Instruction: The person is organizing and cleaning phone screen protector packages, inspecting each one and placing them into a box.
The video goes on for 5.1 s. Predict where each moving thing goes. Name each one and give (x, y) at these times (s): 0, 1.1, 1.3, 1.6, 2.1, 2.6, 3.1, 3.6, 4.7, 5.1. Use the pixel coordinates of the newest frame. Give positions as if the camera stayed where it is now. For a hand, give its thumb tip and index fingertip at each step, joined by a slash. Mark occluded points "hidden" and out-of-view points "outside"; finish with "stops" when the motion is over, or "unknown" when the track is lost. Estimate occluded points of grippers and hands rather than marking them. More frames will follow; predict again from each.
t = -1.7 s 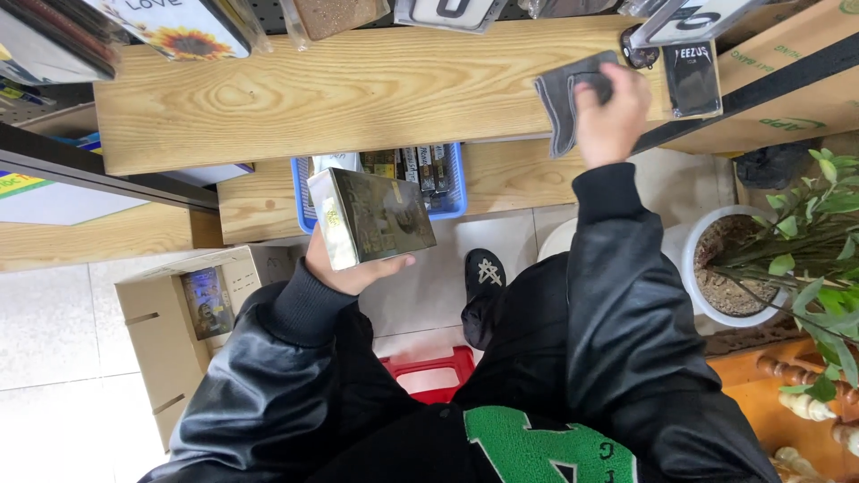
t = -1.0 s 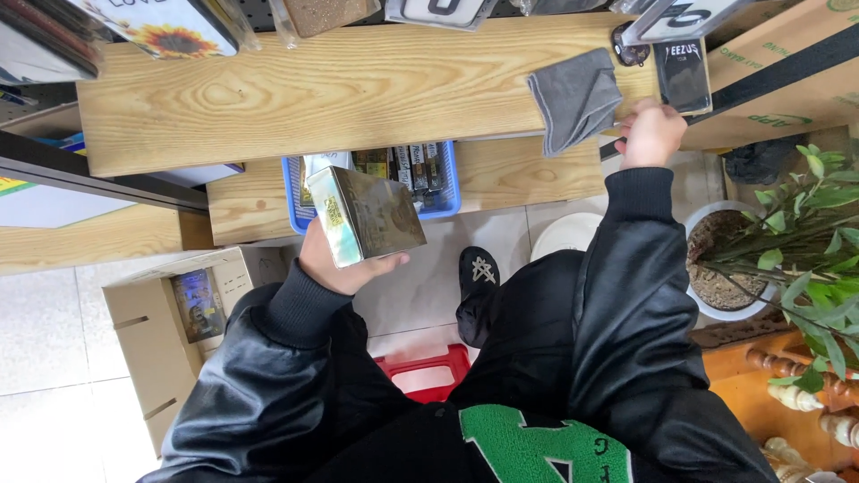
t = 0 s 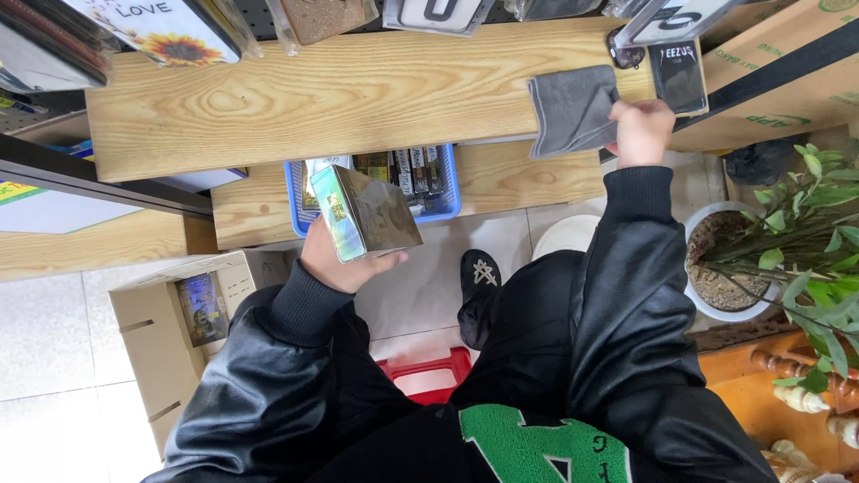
gray cleaning cloth: (574, 110) (567, 92) stops
holographic screen protector box: (365, 212) (361, 206) (363, 206) (367, 212) (373, 220) (411, 223) (394, 207) (395, 213) (412, 210) (384, 201)
left hand: (413, 250)/(377, 200) (405, 261)/(354, 184) (404, 260)/(359, 181) (405, 278)/(367, 183) (351, 275)/(384, 206) (397, 255)/(396, 197) (408, 249)/(366, 166) (390, 256)/(382, 172) (409, 247)/(403, 201) (393, 230)/(348, 162)
right hand: (611, 113)/(627, 109) (478, 253)/(491, 283) (470, 257)/(481, 289) (480, 266)/(489, 300) (492, 213)/(504, 257) (440, 187)/(434, 161) (404, 208)/(411, 179) (418, 209)/(411, 177) (451, 172)/(444, 148) (410, 228)/(392, 211)

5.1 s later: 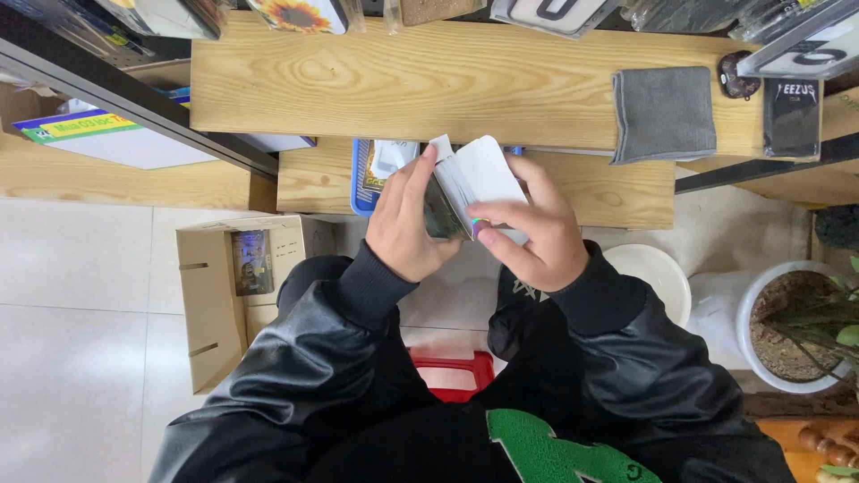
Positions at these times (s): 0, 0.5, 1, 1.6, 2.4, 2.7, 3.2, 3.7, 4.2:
holographic screen protector box: (459, 195) (439, 189) (484, 178) (491, 161) (418, 119) (371, 89) (373, 92) (363, 91) (362, 97)
stack of white sleeved screen protectors: hidden (442, 192) (490, 169) (515, 153) (539, 137) (595, 103) (558, 126) (544, 139) (494, 177)
left hand: (457, 224)/(432, 150) (473, 220)/(381, 156) (471, 213)/(376, 130) (454, 213)/(432, 180) (375, 106)/(366, 106) (345, 120)/(329, 123) (379, 124)/(361, 146) (358, 131)/(306, 141) (498, 177)/(495, 147)
right hand: (483, 227)/(469, 207) (472, 239)/(476, 229) (514, 211)/(543, 199) (585, 152)/(605, 110) (566, 112)/(556, 108) (651, 89)/(641, 100) (610, 101)/(606, 110) (587, 113)/(585, 117) (502, 159)/(512, 146)

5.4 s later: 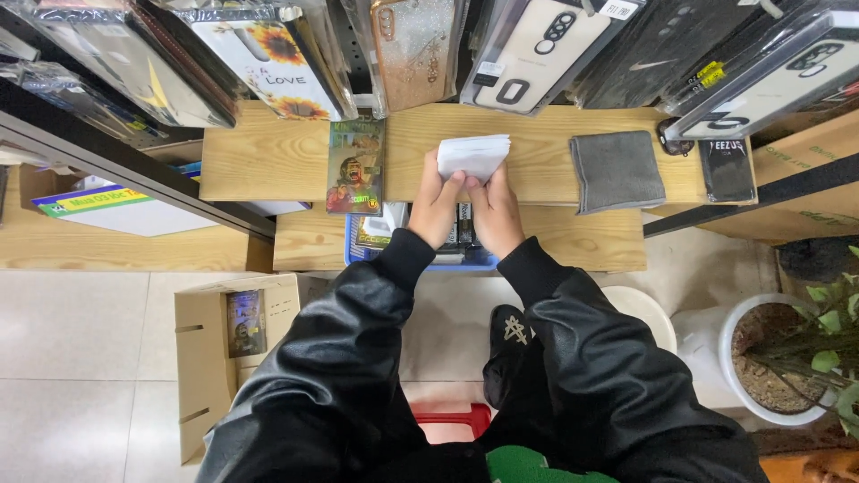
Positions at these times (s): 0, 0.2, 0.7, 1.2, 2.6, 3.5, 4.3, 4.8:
stack of white sleeved screen protectors: (472, 161) (469, 161) (459, 179) (463, 165) stops
single white protector sleeve: hidden hidden hidden hidden (464, 218) (420, 245) (447, 257) (475, 307)
black glass screen protector with gorilla logo: hidden hidden hidden hidden hidden hidden (449, 192) (498, 238)
left hand: (457, 168)/(455, 139) (453, 166)/(447, 135) (441, 182)/(437, 165) (452, 184)/(429, 158) (403, 210)/(432, 227) (384, 216)/(453, 209) (431, 234)/(467, 239) (455, 263)/(518, 285)
right hand: (471, 176)/(485, 147) (470, 180)/(480, 155) (467, 200)/(467, 186) (473, 178)/(483, 169) (476, 240)/(480, 233) (472, 257)/(459, 273) (438, 306)/(436, 309) (542, 253)/(481, 205)

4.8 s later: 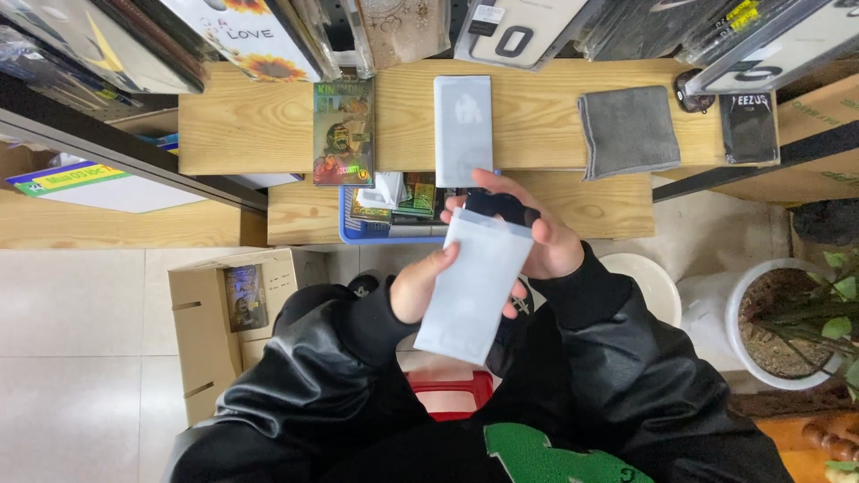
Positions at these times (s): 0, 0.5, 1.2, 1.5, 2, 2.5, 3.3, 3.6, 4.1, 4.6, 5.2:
single white protector sleeve: (472, 287) (484, 320) (484, 321) (484, 320) (491, 332) (471, 332) (439, 329) (437, 333) (426, 323) (407, 310) (419, 333)
black glass screen protector with gorilla logo: (497, 212) (513, 227) (514, 228) (513, 227) (553, 202) (482, 257) (441, 254) (446, 258) (432, 247) (407, 233) (441, 259)
left hand: (450, 241)/(519, 262) (468, 281)/(537, 294) (467, 280)/(537, 291) (466, 275)/(539, 285) (472, 291)/(542, 305) (443, 234)/(521, 264) (400, 200)/(476, 222) (408, 206)/(473, 211) (378, 190)/(429, 188) (360, 187)/(429, 185) (396, 194)/(453, 202)
right hand: (545, 230)/(478, 176) (574, 216)/(499, 175) (572, 217)/(505, 176) (573, 212)/(507, 174) (630, 155)/(567, 118) (552, 181)/(501, 156) (485, 224)/(488, 174) (469, 249)/(454, 176) (448, 333)/(407, 262) (456, 354)/(406, 291) (455, 305)/(419, 231)

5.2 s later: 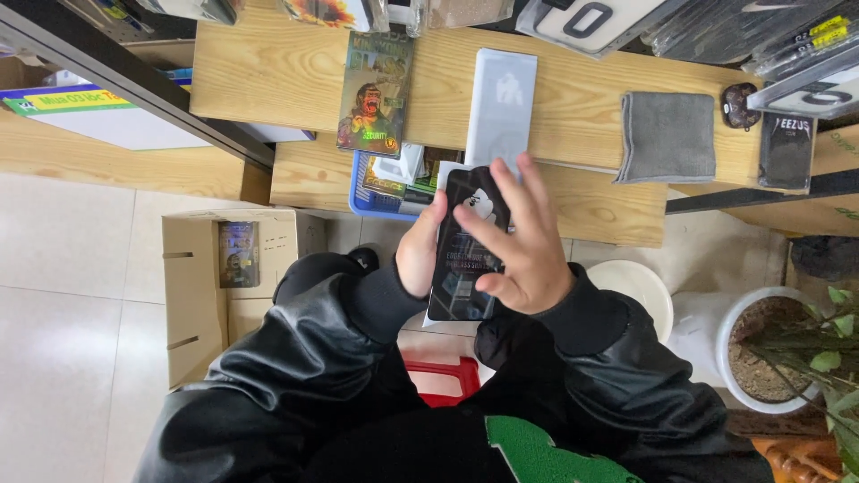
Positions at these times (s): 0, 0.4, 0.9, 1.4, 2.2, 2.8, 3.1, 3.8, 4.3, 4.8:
single white protector sleeve: (435, 318) (423, 300) (420, 303) (424, 324) (431, 311) (418, 327) (419, 328) (426, 317) (436, 315) (452, 300)
black glass screen protector with gorilla logo: (468, 244) (447, 214) (450, 213) (473, 254) (464, 235) (476, 265) (479, 266) (469, 240) (473, 239) (449, 213)
left hand: (430, 169)/(489, 186) (400, 150)/(482, 166) (406, 154)/(479, 170) (461, 189)/(519, 221) (433, 153)/(497, 176) (474, 208)/(513, 229) (480, 210)/(517, 246) (445, 200)/(499, 204) (439, 177)/(508, 208) (416, 157)/(481, 160)
right hand: (484, 296)/(456, 213) (446, 360)/(404, 290) (451, 355)/(407, 297) (521, 270)/(487, 200) (450, 340)/(412, 282) (496, 283)/(474, 209) (506, 270)/(492, 189) (516, 250)/(517, 164) (518, 250)/(523, 159) (501, 288)/(485, 191)

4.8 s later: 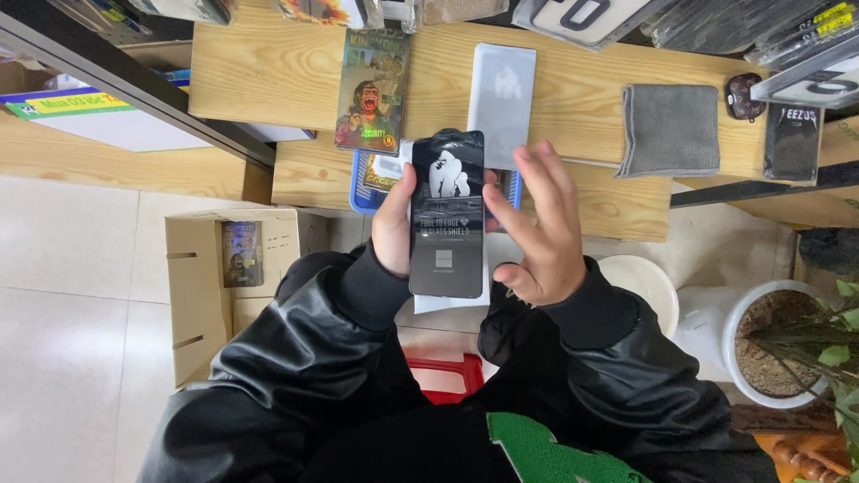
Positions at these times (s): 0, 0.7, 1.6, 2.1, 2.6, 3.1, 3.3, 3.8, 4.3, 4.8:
single white protector sleeve: (451, 301) (424, 272) (434, 279) (435, 280) (430, 263) (444, 249) (454, 248) (476, 234) (470, 217) (436, 205)
black glass screen protector with gorilla logo: (447, 213) (410, 188) (419, 196) (421, 196) (446, 205) (468, 228) (484, 245) (491, 257) (494, 226) (546, 216)
left hand: (412, 157)/(478, 159) (362, 142)/(435, 134) (338, 137)/(437, 118) (343, 137)/(446, 125) (406, 161)/(418, 121) (460, 203)/(461, 134) (480, 233)/(488, 148) (515, 287)/(511, 183) (528, 264)/(483, 139) (438, 185)/(431, 128)
right hand: (498, 288)/(481, 191) (490, 349)/(455, 270) (489, 345)/(464, 273) (493, 346)/(472, 270) (476, 360)/(445, 293) (501, 344)/(457, 281) (513, 325)/(468, 262) (534, 252)/(517, 191) (509, 221)/(500, 155) (617, 180)/(518, 172)

